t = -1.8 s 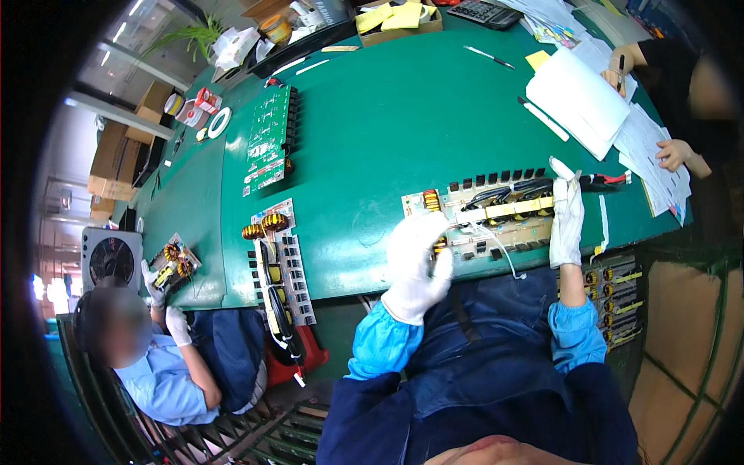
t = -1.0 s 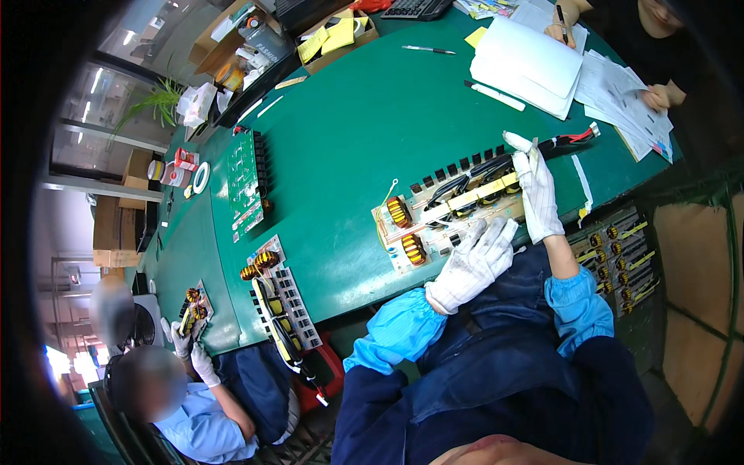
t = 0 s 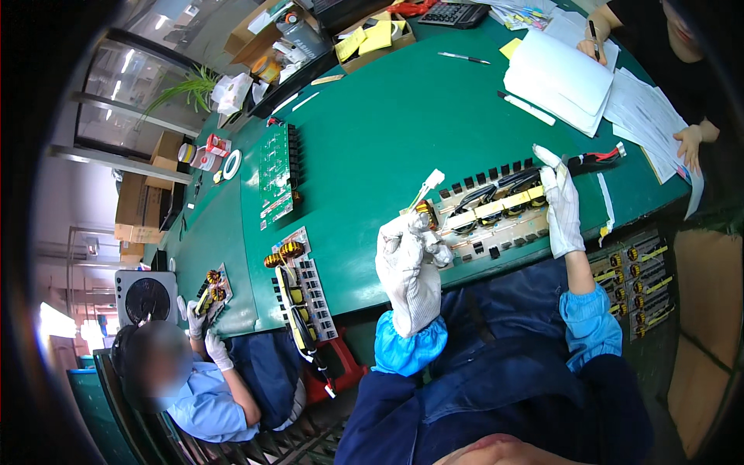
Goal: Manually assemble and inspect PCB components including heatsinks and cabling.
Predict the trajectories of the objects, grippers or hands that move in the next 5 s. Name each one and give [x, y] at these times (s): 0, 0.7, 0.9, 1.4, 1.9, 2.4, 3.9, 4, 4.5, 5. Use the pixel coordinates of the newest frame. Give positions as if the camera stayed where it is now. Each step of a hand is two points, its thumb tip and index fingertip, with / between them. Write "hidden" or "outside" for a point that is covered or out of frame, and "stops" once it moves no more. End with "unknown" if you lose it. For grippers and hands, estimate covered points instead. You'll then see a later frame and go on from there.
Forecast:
small flat metal tool: hidden hidden hidden hidden hidden hidden [522, 280] [502, 279] [496, 266] [517, 260]
left hand: [408, 231]/[415, 216] [402, 214]/[405, 237] [416, 215]/[409, 236] [414, 211]/[407, 235] [331, 249]/[351, 250] [339, 261]/[345, 247] [438, 272]/[437, 259] [482, 286]/[487, 266] [475, 263]/[478, 242] [489, 273]/[494, 248]
right hand: [543, 168]/[547, 150] [545, 169]/[542, 150] [550, 172]/[549, 153] [550, 169]/[549, 156] [549, 167]/[545, 152] [552, 168]/[556, 152] [517, 264]/[510, 240] [506, 267]/[494, 240] [505, 261]/[501, 244] [564, 235]/[561, 212]

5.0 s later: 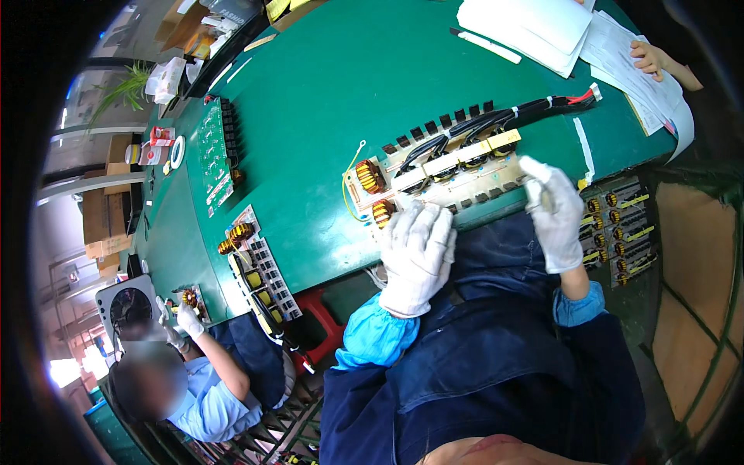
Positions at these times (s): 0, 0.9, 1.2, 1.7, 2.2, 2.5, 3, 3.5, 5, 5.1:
circuit board with coils, yellow transformers and cables: [438, 167] [438, 168] [441, 170] [434, 167] [422, 173] [422, 173] [422, 173] [426, 174] [437, 169] [439, 171]
small flat metal tool: [480, 218] [525, 204] [522, 206] [518, 194] hidden hidden hidden [614, 154] hidden hidden
left hand: [449, 236]/[451, 210] [494, 210]/[500, 180] [495, 211]/[501, 179] [504, 212]/[494, 185] [600, 342]/[667, 320] [565, 439]/[630, 455] [329, 259]/[315, 240] [381, 215]/[371, 209] [366, 218]/[359, 211] [366, 220]/[359, 213]
right hand: [535, 189]/[530, 164] [520, 190]/[516, 176] [518, 189]/[516, 175] [517, 190]/[510, 171] [553, 170]/[537, 149] [572, 156]/[554, 139] [448, 205]/[444, 169] [602, 123]/[584, 102] [522, 191]/[509, 189] [517, 200]/[507, 197]

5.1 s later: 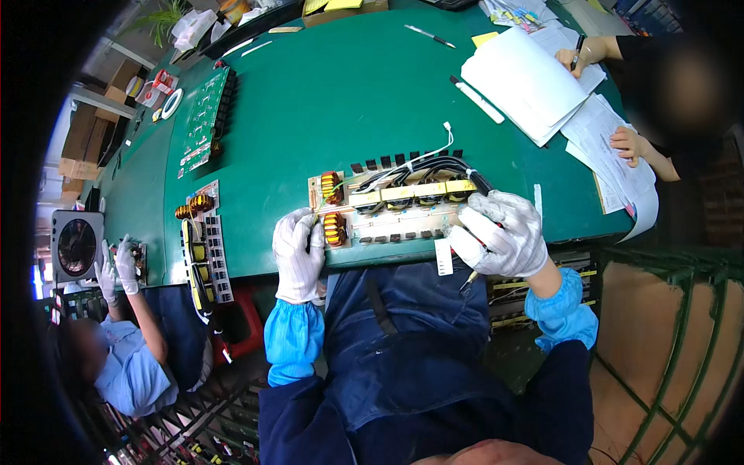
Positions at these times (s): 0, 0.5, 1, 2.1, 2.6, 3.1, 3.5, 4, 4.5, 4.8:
small flat metal tool: hidden hidden [561, 222] [579, 240] [497, 142] [482, 134] [477, 162] [470, 198] [479, 189] [483, 183]
left hand: [318, 227]/[313, 218] [320, 225]/[315, 215] [345, 205]/[326, 173] [443, 217]/[459, 189] [449, 228]/[458, 191] [452, 245]/[462, 216] [306, 237]/[291, 214] [333, 257]/[309, 222] [329, 249]/[292, 194] [327, 250]/[294, 194]
right hand: [460, 241]/[450, 235] [444, 242]/[433, 240] [572, 201]/[556, 178] [585, 220]/[588, 201] [482, 143]/[469, 121] [479, 136]/[469, 123] [477, 172]/[480, 169] [457, 201]/[469, 164] [464, 201]/[465, 171] [467, 202]/[468, 166]

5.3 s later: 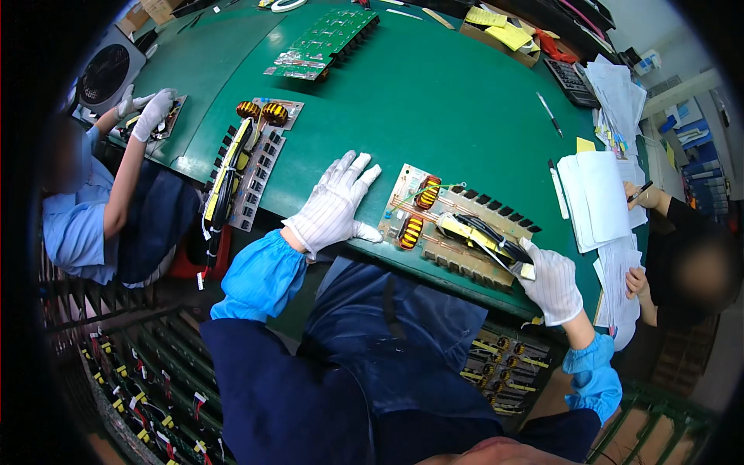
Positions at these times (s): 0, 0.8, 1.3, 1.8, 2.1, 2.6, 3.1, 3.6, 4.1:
circuit board with coils, yellow transformers and cables: [462, 230] [465, 249] [464, 243] [463, 243] [462, 242] [465, 239] [461, 229] stops
small flat metal tool: [523, 271] [514, 310] [516, 300] [514, 304] [515, 305] [518, 298] [527, 272] [528, 266] [529, 261]
left hand: [375, 238]/[376, 169] [377, 235]/[391, 199] stops
right hand: [517, 267]/[526, 242] [519, 300]/[535, 267] [517, 294]/[536, 261] [515, 297]/[535, 264] [516, 300]/[535, 265] [518, 290]/[536, 259] [519, 261]/[534, 239] [512, 262]/[536, 241] [510, 259]/[532, 243]

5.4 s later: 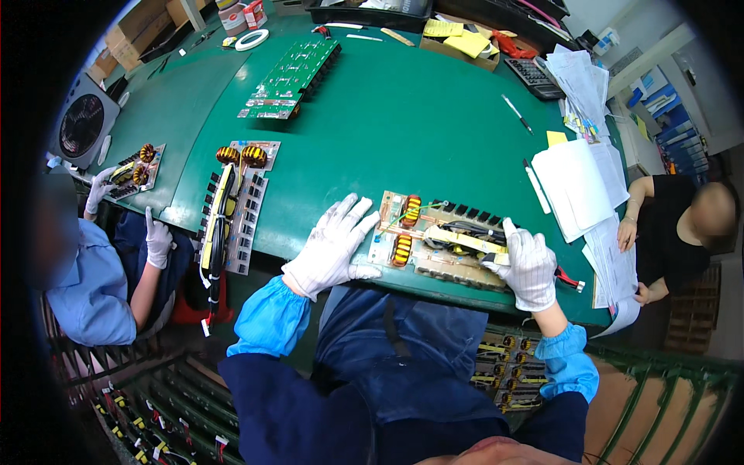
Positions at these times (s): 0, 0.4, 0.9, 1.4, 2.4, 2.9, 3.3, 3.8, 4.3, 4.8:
circuit board with coils, yellow transformers and cables: [449, 241] [446, 239] [446, 237] [447, 240] [459, 235] [468, 197] [470, 188] [469, 174] [466, 170] [470, 167]
small flat metal tool: [498, 258] [502, 254] [503, 250] [512, 258] hidden hidden hidden [519, 232] [537, 209] [553, 185]
left hand: [378, 275]/[376, 213] [375, 276]/[383, 210] [371, 260]/[374, 223] [374, 259]/[385, 213] [392, 264]/[388, 216] [402, 174]/[403, 176] [384, 187]/[386, 169] [386, 162]/[400, 151] [378, 144]/[392, 137] [379, 102]/[397, 113]
right hand: [488, 262]/[510, 220] [484, 259]/[509, 222] [484, 258]/[504, 220] [508, 245]/[517, 221] [526, 273]/[517, 268] [548, 223]/[541, 222] [549, 219]/[546, 214] [536, 204]/[529, 198] [534, 199]/[532, 190] [535, 199]/[539, 194]

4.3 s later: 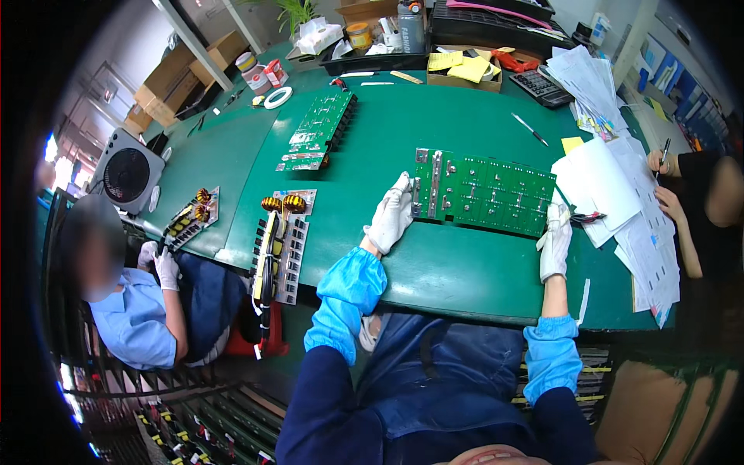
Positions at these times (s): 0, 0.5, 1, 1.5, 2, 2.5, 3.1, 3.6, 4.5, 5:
small flat metal tool: [560, 219] [572, 193] [582, 167] [587, 182] [583, 179] [582, 179] [581, 178] stops
left hand: [400, 181]/[414, 173] [394, 143]/[413, 150] [417, 153]/[423, 144] [417, 139]/[452, 153] stops
right hand: [555, 210]/[555, 202] [556, 210]/[563, 205] [568, 171]/[562, 177] [571, 176]/[563, 184] [568, 173]/[566, 179] [568, 174]/[567, 180] [567, 172]/[564, 180] [566, 172]/[561, 181] [567, 175]/[565, 179] [564, 173]/[559, 187]

